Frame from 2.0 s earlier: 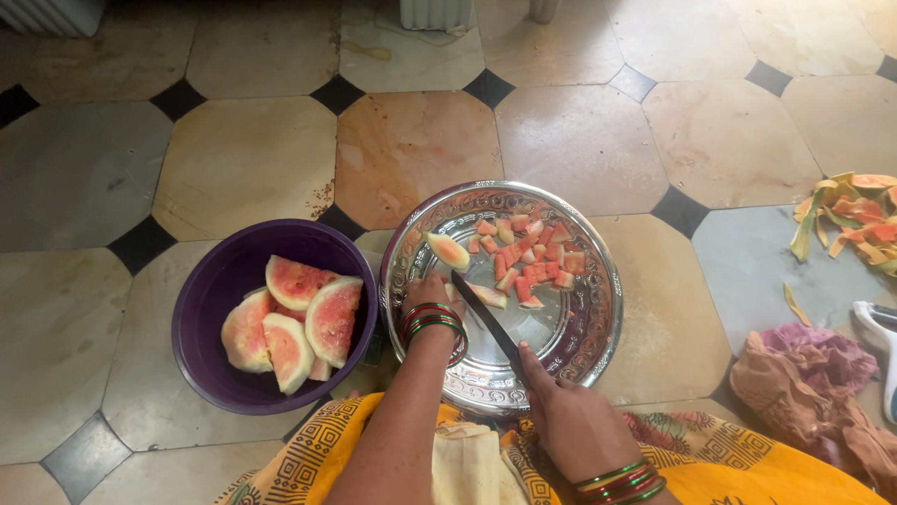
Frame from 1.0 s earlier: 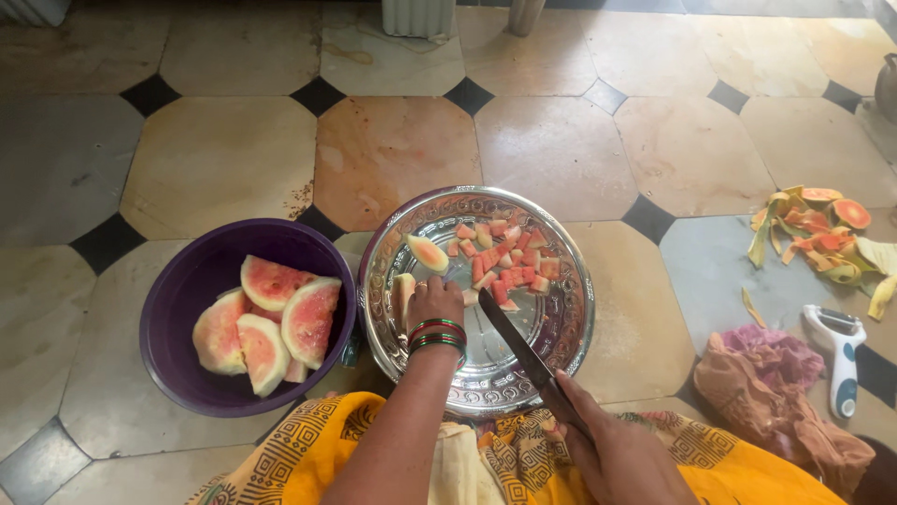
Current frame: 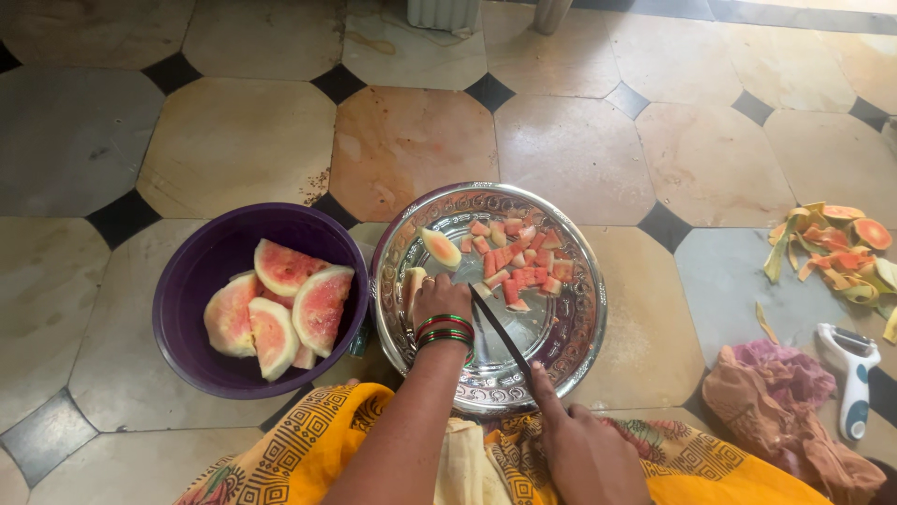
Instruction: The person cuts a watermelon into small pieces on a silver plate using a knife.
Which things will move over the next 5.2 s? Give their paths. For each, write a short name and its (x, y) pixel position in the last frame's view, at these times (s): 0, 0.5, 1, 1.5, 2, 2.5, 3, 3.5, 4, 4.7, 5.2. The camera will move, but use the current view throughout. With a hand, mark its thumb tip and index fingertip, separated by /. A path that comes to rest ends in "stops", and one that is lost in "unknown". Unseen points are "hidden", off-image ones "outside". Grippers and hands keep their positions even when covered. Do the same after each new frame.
black-handled kitchen knife: (510, 346) (516, 348) (504, 345) (509, 351) (507, 347) (527, 331) (537, 340) (545, 328) (589, 330) (534, 323) (515, 326)
watermelon strip with pale rind: (413, 290) (413, 290) (413, 290) (413, 290) (426, 272) (424, 280) (434, 291) (446, 294) (481, 310) (452, 295) (455, 286)
left hand: (457, 293)/(458, 296) (450, 302)/(442, 290) (455, 294)/(453, 294) (442, 286)/(442, 292) (422, 262)/(416, 245) (440, 288)/(413, 287) (425, 294)/(419, 289) (437, 304)/(427, 296) (470, 329)/(488, 295) (443, 311)/(428, 285) (438, 287)/(440, 281)
right hand: (550, 433)/(543, 369) (550, 418)/(548, 353) (536, 414)/(527, 352) (545, 428)/(536, 363) (544, 412)/(537, 349) (562, 397)/(555, 340) (572, 392)/(567, 336) (580, 384)/(579, 332) (633, 388)/(629, 340) (567, 380)/(570, 331) (554, 387)/(547, 329)

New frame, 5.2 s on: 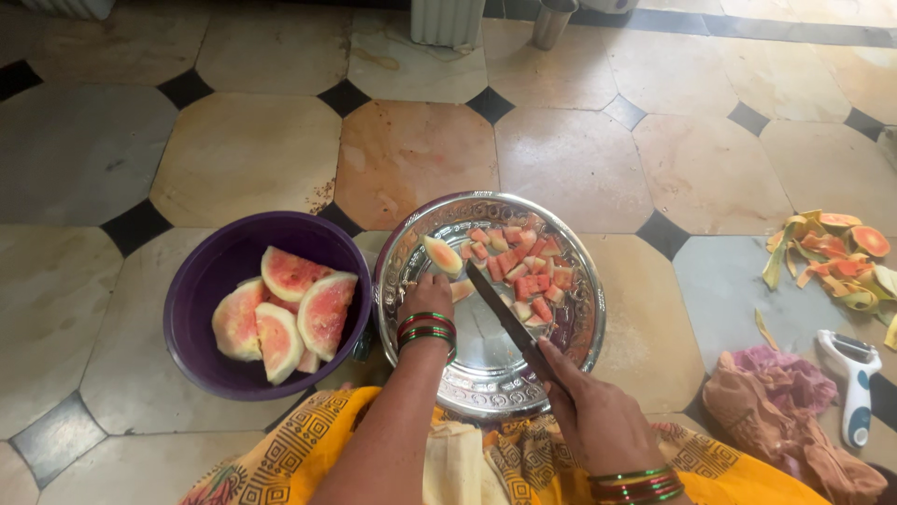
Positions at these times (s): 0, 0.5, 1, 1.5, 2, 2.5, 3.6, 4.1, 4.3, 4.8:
left hand: (439, 293)/(441, 288) (442, 292)/(443, 289) (442, 293)/(444, 289) (439, 288)/(440, 286) (439, 288)/(444, 288) (440, 292)/(445, 288) (454, 303)/(426, 282) (467, 312)/(457, 287) stops
right hand: (551, 387)/(544, 331) (544, 398)/(535, 353) (540, 402)/(540, 353) (544, 412)/(540, 356) (537, 398)/(532, 343) (539, 399)/(537, 344) (543, 402)/(540, 355) (539, 398)/(536, 339) (541, 405)/(536, 355) (553, 394)/(551, 338)

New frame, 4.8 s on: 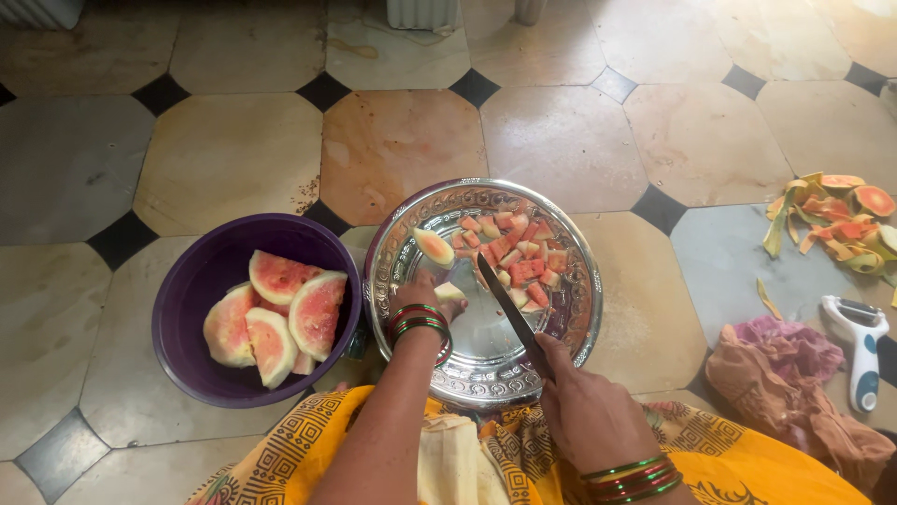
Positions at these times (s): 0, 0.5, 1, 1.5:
black-handled kitchen knife: (517, 323) (492, 337) (484, 336) (485, 341)
left hand: (465, 308)/(431, 284) (449, 303)/(438, 288) (446, 307)/(439, 295) (445, 294)/(435, 288)
right hand: (548, 388)/(545, 330) (531, 397)/(523, 339) (516, 398)/(514, 351) (531, 415)/(520, 362)

